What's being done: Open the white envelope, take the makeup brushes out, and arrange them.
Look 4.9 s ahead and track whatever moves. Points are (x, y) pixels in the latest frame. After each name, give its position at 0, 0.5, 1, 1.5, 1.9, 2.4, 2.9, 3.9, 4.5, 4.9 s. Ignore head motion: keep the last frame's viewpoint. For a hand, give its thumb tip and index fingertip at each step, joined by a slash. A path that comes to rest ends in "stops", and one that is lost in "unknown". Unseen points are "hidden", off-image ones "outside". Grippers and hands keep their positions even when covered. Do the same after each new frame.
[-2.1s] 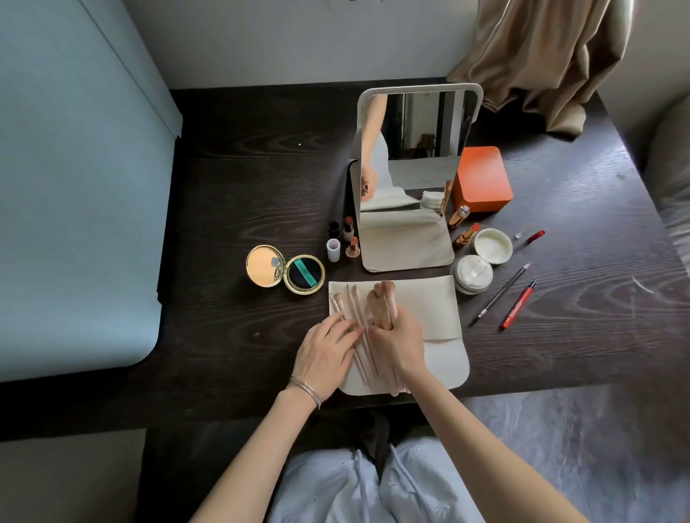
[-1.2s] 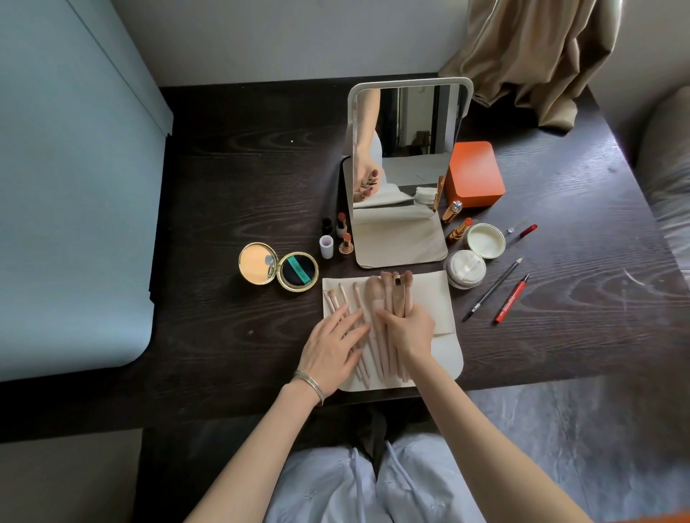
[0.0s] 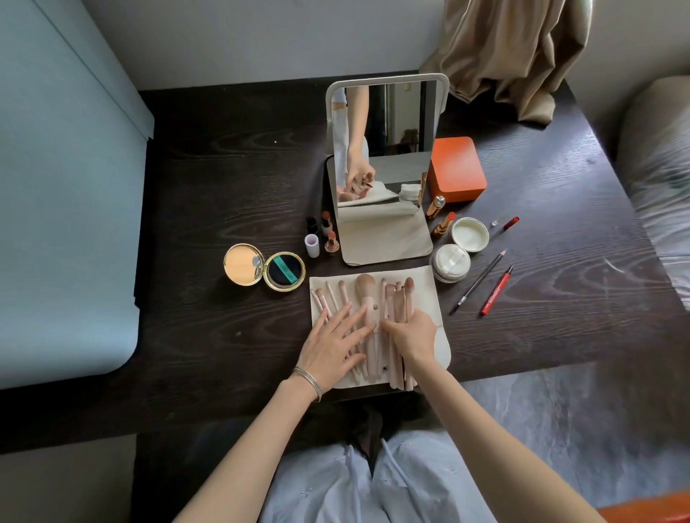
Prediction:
pink tapered makeup brush: hidden hidden (423, 317) (429, 316) (421, 320) (428, 319) (428, 318) (442, 329) (430, 325) (429, 329)
left hand: (362, 351)/(373, 317) (368, 353)/(374, 318) (386, 362)/(396, 322) (391, 370)/(396, 322) (385, 368)/(391, 320) (390, 370)/(393, 318) (404, 370)/(407, 321) (366, 313)/(365, 310) (362, 306)/(356, 307) (375, 309)/(368, 312)
right hand: (383, 321)/(394, 328) (387, 306)/(396, 317) (399, 310)/(402, 320) (401, 310)/(409, 310) (396, 310)/(407, 305) (404, 308)/(409, 310) (410, 309)/(422, 312) (419, 311)/(434, 312) (410, 317)/(414, 316) (410, 318)/(415, 320)

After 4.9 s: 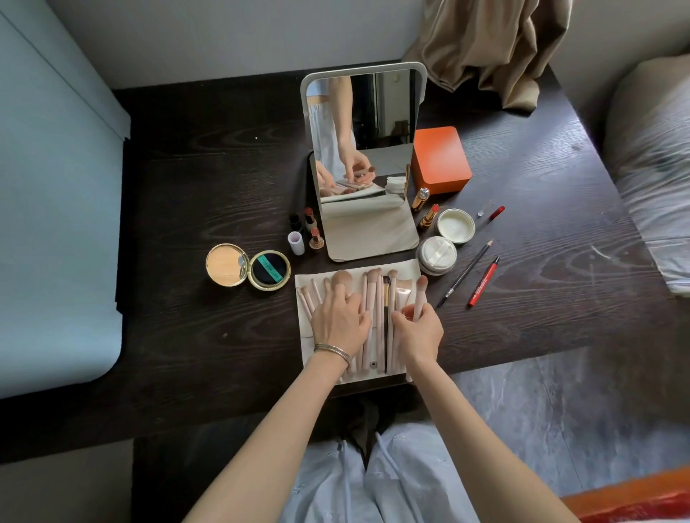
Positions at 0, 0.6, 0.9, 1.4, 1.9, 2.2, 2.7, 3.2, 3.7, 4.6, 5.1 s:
left hand: (362, 305)/(355, 308) (361, 306)/(356, 302) (365, 308)/(359, 301) (368, 304)/(366, 298) (365, 300)/(362, 286) (377, 310)/(374, 300) (370, 311)/(370, 301) (369, 330)/(378, 312) (370, 327)/(380, 307) (391, 357)/(392, 315) (351, 326)/(357, 310)
right hand: (397, 313)/(402, 314) (393, 313)/(396, 314) (393, 311)/(396, 313) (390, 310)/(398, 314) (388, 311)/(398, 314) (392, 310)/(399, 315) (387, 310)/(399, 312) (381, 312)/(400, 314) (388, 305)/(397, 311) (403, 306)/(414, 305) (428, 312)/(429, 313)

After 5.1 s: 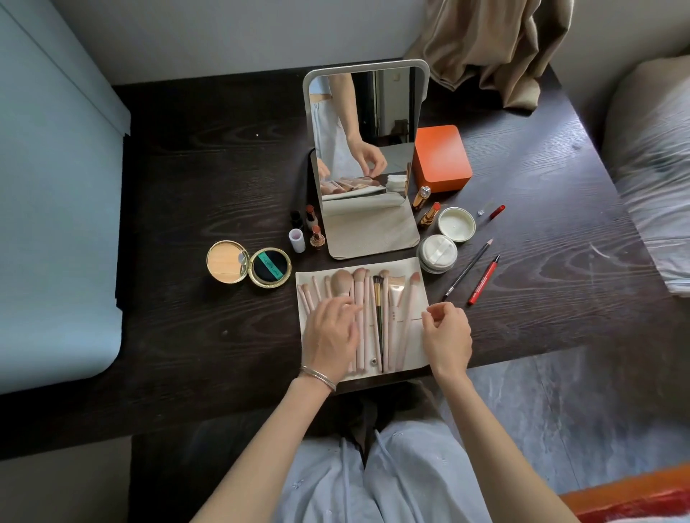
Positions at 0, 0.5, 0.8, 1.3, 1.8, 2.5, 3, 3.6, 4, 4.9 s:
left hand: (352, 324)/(357, 307) (306, 321)/(305, 315) (303, 320)/(301, 313) (301, 323)/(302, 318) (301, 323)/(302, 317) (361, 324)/(359, 318) (384, 388)/(377, 360) (380, 372)/(377, 357) (375, 370)/(374, 351) (376, 345)/(370, 341)
right hand: (428, 310)/(429, 310) (436, 324)/(433, 320) (439, 321)/(431, 319) (435, 317)/(429, 316) (434, 318)/(429, 317) (381, 318)/(384, 323) (391, 349)/(387, 348) (389, 354)/(384, 352) (387, 353)/(379, 350) (390, 348)/(381, 338)

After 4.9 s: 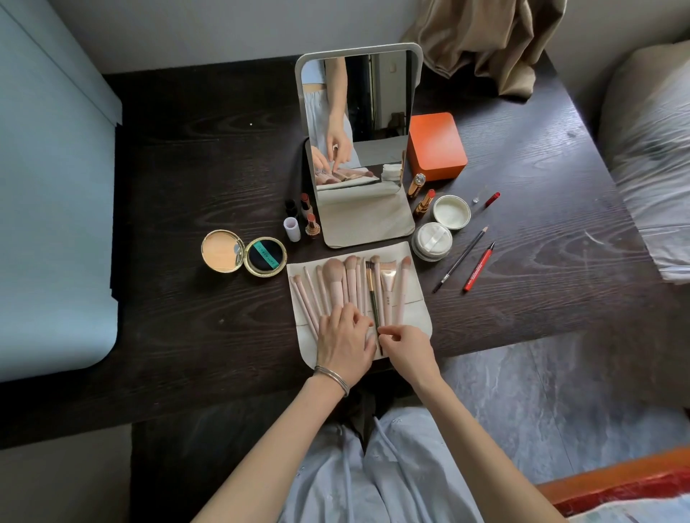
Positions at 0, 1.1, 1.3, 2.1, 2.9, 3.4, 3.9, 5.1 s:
left hand: (372, 332)/(366, 328) (387, 320)/(385, 310) (380, 320)/(378, 311) (374, 321)/(373, 310) (310, 317)/(306, 302) (306, 314)/(302, 308) (301, 301)/(297, 301) (312, 324)/(311, 321)
right hand: (385, 335)/(377, 326) (397, 317)/(403, 323) (395, 318)/(395, 324) (404, 310)/(410, 320) (318, 317)/(319, 312) (313, 289)/(319, 285) (314, 278)/(318, 278) (337, 365)/(341, 362)

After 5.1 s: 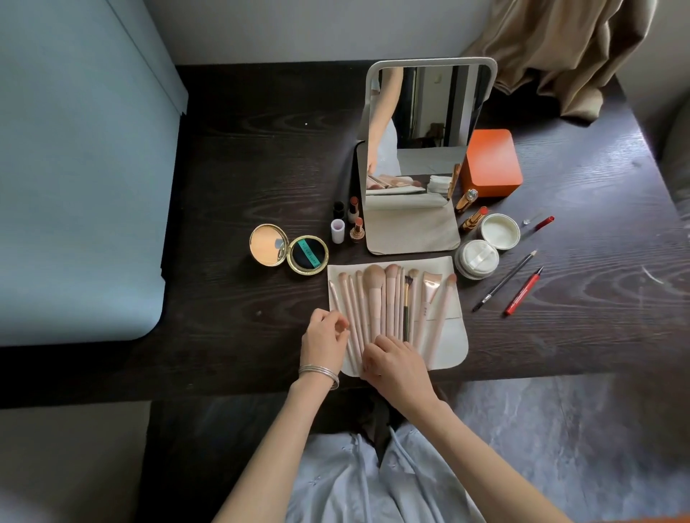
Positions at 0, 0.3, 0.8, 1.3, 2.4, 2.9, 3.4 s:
left hand: (346, 327)/(346, 324) (355, 333)/(352, 326) (398, 387)/(389, 358) (409, 377)/(401, 353) (395, 344)/(379, 322) (398, 364)/(375, 345) (400, 356)/(373, 335)
right hand: (369, 372)/(373, 370) (406, 367)/(420, 370) (420, 376)/(433, 362) (417, 364)/(427, 353) (435, 336)/(440, 314) (433, 335)/(432, 310) (434, 335)/(434, 302)

